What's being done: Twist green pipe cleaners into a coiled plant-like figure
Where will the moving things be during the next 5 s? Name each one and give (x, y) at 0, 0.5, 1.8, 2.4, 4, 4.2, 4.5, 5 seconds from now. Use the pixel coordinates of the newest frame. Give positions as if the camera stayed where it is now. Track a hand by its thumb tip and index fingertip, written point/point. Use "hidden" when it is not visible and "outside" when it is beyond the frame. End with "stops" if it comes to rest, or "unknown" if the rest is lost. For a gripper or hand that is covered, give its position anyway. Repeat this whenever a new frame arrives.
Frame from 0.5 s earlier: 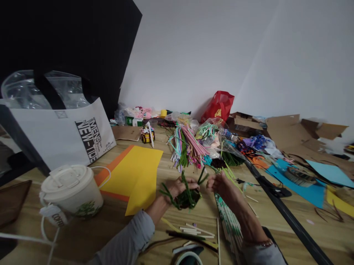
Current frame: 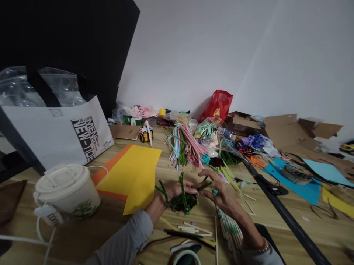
green coiled pipe cleaner figure: (184, 201) (187, 203) (185, 202) (187, 204) (183, 204) (183, 204) (184, 204) (190, 210)
right hand: (202, 191)/(198, 187) (201, 190)/(199, 191) (204, 192)/(198, 191) (202, 190)/(201, 193) (203, 196)/(199, 194) (203, 195)/(200, 196) (202, 194)/(201, 195) (206, 194)/(205, 197)

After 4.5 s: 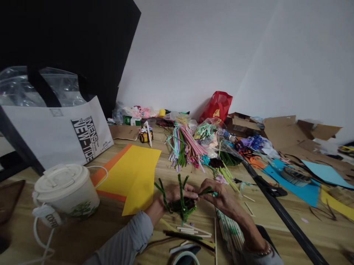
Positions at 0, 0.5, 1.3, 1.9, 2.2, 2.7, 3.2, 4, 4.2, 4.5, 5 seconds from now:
green coiled pipe cleaner figure: (183, 205) (189, 211) (201, 203) (194, 210) (197, 211) (197, 211) (194, 211) (192, 207) (192, 207) (189, 207) (184, 213)
right hand: (202, 195)/(200, 197) (205, 195)/(204, 198) (210, 186)/(208, 188) (204, 187)/(205, 193) (203, 188)/(204, 194) (202, 191)/(202, 195) (200, 188)/(201, 193) (202, 186)/(201, 188) (202, 186)/(201, 188) (202, 186)/(200, 190) (200, 197)/(197, 181)

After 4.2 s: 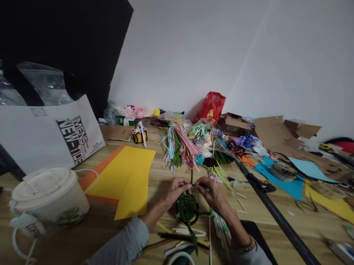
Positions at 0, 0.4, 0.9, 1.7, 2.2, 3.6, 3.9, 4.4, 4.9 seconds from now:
green coiled pipe cleaner figure: (187, 208) (184, 208) (179, 214) (186, 212) (182, 211) (183, 212) stops
left hand: (193, 186)/(192, 190) (191, 188)/(190, 190) (191, 196)/(192, 197) (195, 192)/(194, 194) (192, 190)/(189, 194) (196, 195)/(196, 199) (196, 188)/(197, 193) (194, 184)/(195, 191) (197, 187)/(196, 196)
right hand: (197, 186)/(196, 188) (196, 186)/(195, 190) (194, 197)/(192, 182) (194, 188)/(198, 191) (195, 187)/(194, 174) (198, 189)/(200, 192) (196, 185)/(198, 190) (197, 184)/(196, 184) (201, 184)/(202, 187)

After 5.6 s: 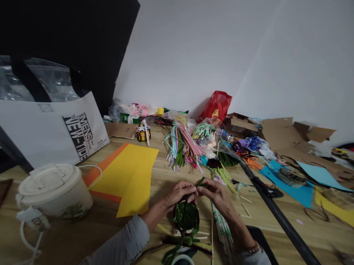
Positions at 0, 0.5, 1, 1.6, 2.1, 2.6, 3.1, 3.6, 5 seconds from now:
left hand: (196, 189)/(196, 197) (197, 192)/(195, 201) (200, 193)/(200, 198) (197, 187)/(192, 193) (198, 196)/(198, 200) (199, 196)/(201, 200) (196, 186)/(195, 190) (196, 188)/(195, 191) (197, 190)/(197, 195)
right hand: (199, 189)/(198, 192) (201, 190)/(202, 196) (203, 190)/(208, 196) (203, 189)/(202, 170) (202, 194)/(199, 192) (200, 188)/(205, 197) (206, 183)/(205, 178) (202, 187)/(200, 191) (205, 189)/(201, 179)

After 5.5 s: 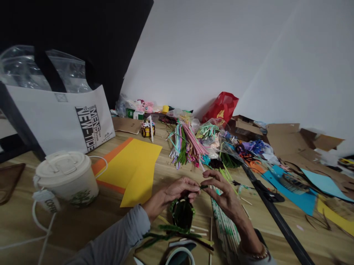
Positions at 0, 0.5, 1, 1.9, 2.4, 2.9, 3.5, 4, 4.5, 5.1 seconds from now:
left hand: (201, 191)/(197, 195) (200, 190)/(198, 193) (202, 191)/(199, 195) (200, 179)/(199, 185) (200, 185)/(199, 191) (203, 188)/(202, 193) (201, 179)/(199, 185) (202, 183)/(199, 188) stops
right hand: (206, 188)/(201, 188) (205, 189)/(200, 186) (204, 189)/(202, 191) (207, 183)/(205, 175) (204, 187)/(199, 182) (205, 186)/(205, 190) (206, 183)/(204, 174) (206, 185)/(199, 179) stops

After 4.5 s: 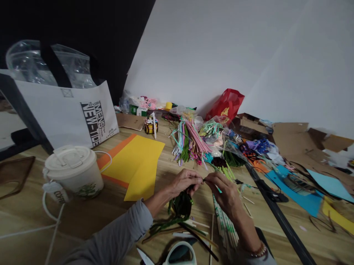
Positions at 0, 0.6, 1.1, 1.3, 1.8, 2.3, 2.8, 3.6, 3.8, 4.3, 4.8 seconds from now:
green coiled pipe cleaner figure: (181, 205) (180, 206) (179, 206) (179, 204) (178, 203) (178, 204) (177, 205) (183, 206) (191, 206) (187, 205) (195, 202)
left hand: (204, 180)/(201, 186) (204, 181)/(201, 185) (203, 181)/(200, 185) (204, 182)/(201, 183) (203, 183)/(205, 187) (204, 180)/(202, 184) (206, 182)/(204, 187) (203, 184)/(205, 187) (204, 187)/(203, 194) (198, 184)/(199, 187) (204, 191)/(205, 190)
right hand: (208, 183)/(203, 181) (212, 184)/(202, 179) (210, 185)/(202, 182) (208, 184)/(202, 184) (208, 181)/(208, 184) (207, 184)/(201, 182) (208, 184)/(205, 185) (210, 179)/(210, 184) (216, 178)/(215, 180) (209, 179)/(210, 184) (216, 174)/(213, 175)

